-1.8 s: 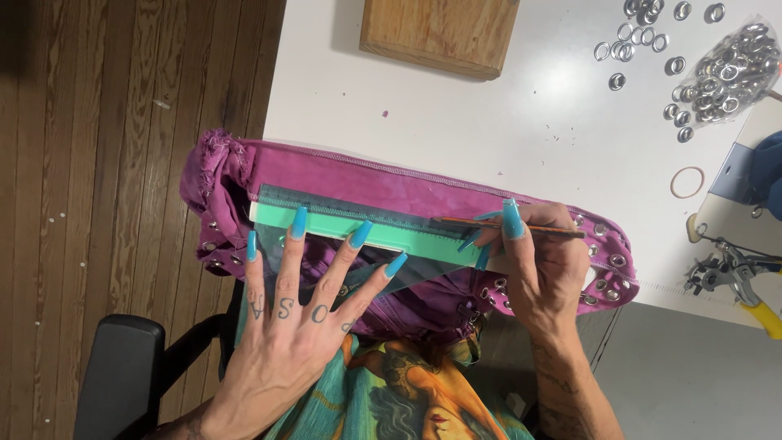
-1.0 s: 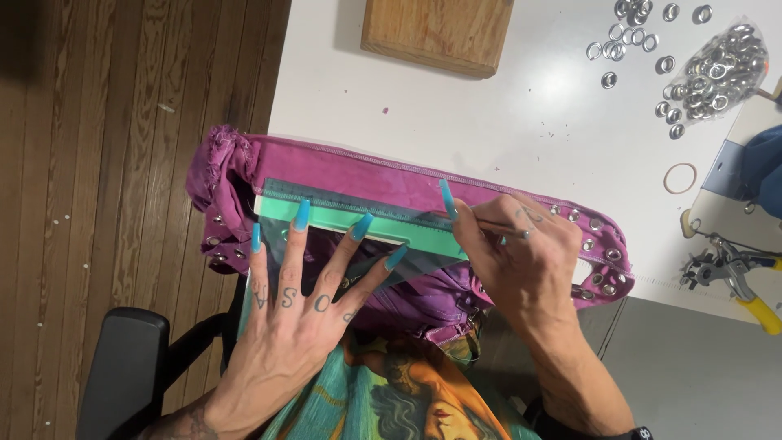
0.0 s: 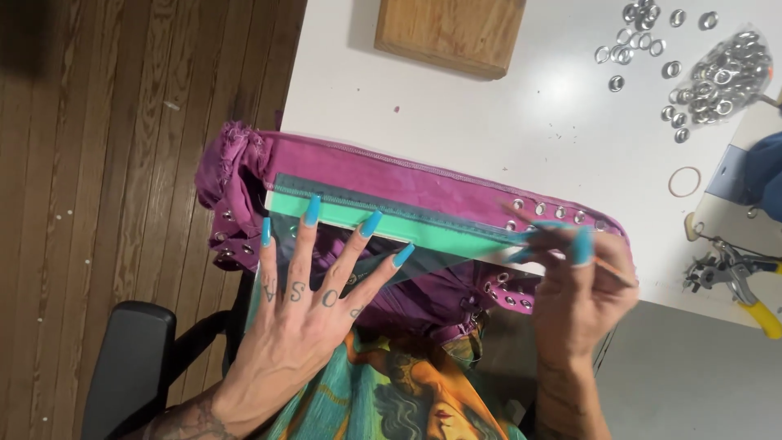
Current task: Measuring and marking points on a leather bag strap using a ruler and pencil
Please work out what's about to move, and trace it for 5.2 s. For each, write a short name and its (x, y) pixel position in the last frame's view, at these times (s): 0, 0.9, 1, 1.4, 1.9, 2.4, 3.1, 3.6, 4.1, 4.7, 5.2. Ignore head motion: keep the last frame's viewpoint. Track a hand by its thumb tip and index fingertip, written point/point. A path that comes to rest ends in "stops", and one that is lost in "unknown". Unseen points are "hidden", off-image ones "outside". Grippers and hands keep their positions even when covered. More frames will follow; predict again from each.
orange and black striped pencil: (567, 244) (493, 239) (489, 239) (525, 203) (623, 207) (497, 250) (484, 224) (486, 218) (468, 216) (586, 229) (490, 235)
left hand: (310, 285)/(401, 256) (355, 286)/(400, 252) (355, 286)/(401, 253) (345, 285)/(400, 253) (345, 285)/(400, 252) (355, 287)/(400, 254) (345, 287)/(397, 256) (350, 290)/(397, 255) (355, 291)/(400, 257) (348, 293)/(398, 263) (348, 290)/(397, 257)
right hand: (575, 242)/(565, 234) (486, 232)/(486, 236) (484, 232)/(483, 237) (527, 208)/(516, 199) (635, 213)/(628, 201) (485, 241)/(482, 241) (469, 220)/(469, 222) (467, 210)/(464, 214) (442, 218)/(453, 209) (563, 194)/(551, 222) (480, 222)/(475, 226)

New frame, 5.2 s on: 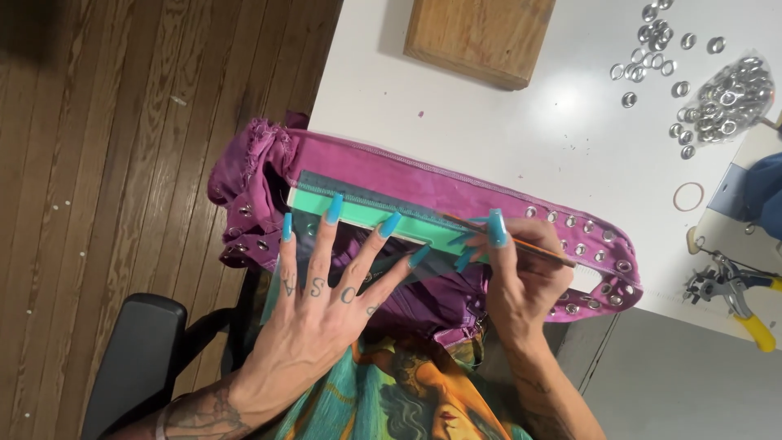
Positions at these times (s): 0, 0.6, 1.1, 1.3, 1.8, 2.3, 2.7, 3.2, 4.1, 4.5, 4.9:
orange and black striped pencil: (508, 240) (487, 233) (475, 227) (476, 223) (527, 204) (537, 243) (483, 251) (480, 227) (433, 211) (507, 197) (473, 231)
left hand: (368, 287)/(418, 257) (375, 288)/(415, 255) (372, 291)/(412, 255) (369, 290)/(411, 256) (361, 283)/(411, 254) (362, 284)/(415, 254) (375, 288)/(414, 254) (376, 290)/(414, 255) (362, 291)/(402, 258) (351, 282)/(409, 256) (378, 288)/(409, 249)
right hand: (499, 227)/(494, 230) (470, 222)/(470, 226) (458, 218)/(461, 221) (462, 213)/(463, 221) (527, 192)/(525, 202) (537, 235)/(535, 233) (474, 240)/(469, 245) (472, 221)/(466, 222) (419, 193)/(435, 226) (503, 194)/(500, 197) (469, 222)/(465, 226)

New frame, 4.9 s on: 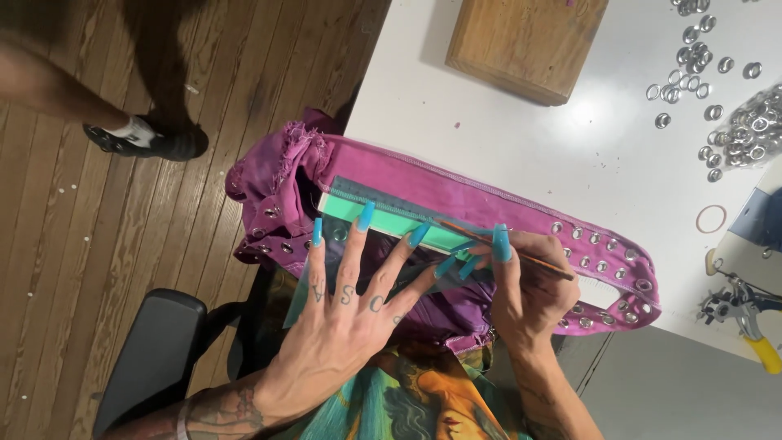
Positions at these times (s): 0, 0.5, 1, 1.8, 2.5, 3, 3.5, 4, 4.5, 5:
orange and black striped pencil: (506, 249) (496, 235) (487, 226) (482, 217) (485, 216) (485, 215) (472, 225) (525, 221) (484, 236) (469, 229)
left hand: (409, 301)/(444, 265) (405, 300)/(441, 265) (403, 302)/(438, 265) (398, 300)/(436, 266) (397, 303)/(437, 271) (397, 305)/(439, 271) (400, 308)/(435, 274) (392, 304)/(439, 272) (402, 308)/(433, 269) (400, 307)/(433, 268)
right hand: (503, 241)/(497, 243) (492, 228)/(487, 232) (478, 220)/(476, 224) (475, 210)/(476, 217) (483, 209)/(483, 213) (479, 207)/(477, 215) (461, 214)/(465, 230) (521, 213)/(510, 226) (483, 229)/(478, 228) (466, 223)/(462, 227)

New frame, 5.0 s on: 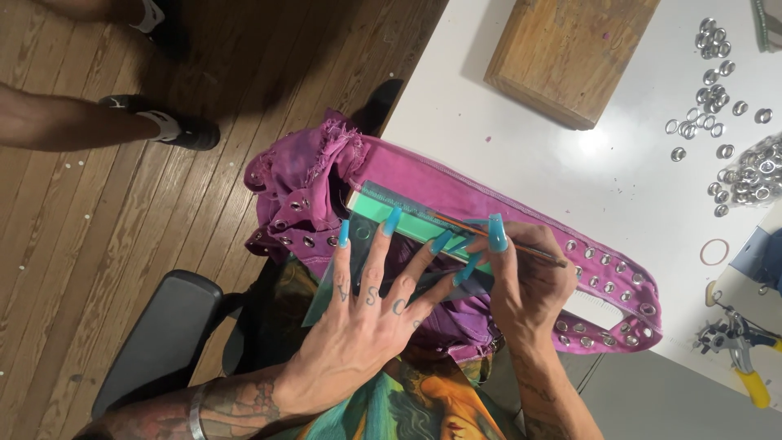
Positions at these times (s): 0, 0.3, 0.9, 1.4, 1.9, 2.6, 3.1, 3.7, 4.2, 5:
orange and black striped pencil: (499, 238) (493, 227) (484, 221) (465, 224) (557, 208) (476, 224) (465, 215) (456, 204) (431, 197) (439, 193)
left hand: (423, 308)/(461, 272) (424, 307)/(460, 272) (423, 307)/(460, 272) (414, 314)/(453, 278) (415, 310)/(454, 277) (422, 311)/(455, 272) (421, 307)/(453, 271) (424, 307)/(454, 270) (401, 313)/(445, 280) (415, 310)/(445, 273)
right hand: (497, 232)/(491, 236) (492, 221)/(484, 228) (483, 215)/(477, 221) (456, 212)/(459, 226) (550, 189)/(538, 219) (477, 218)/(476, 223) (463, 210)/(461, 214) (452, 200)/(452, 202) (411, 179)/(421, 220) (434, 177)/(438, 191)

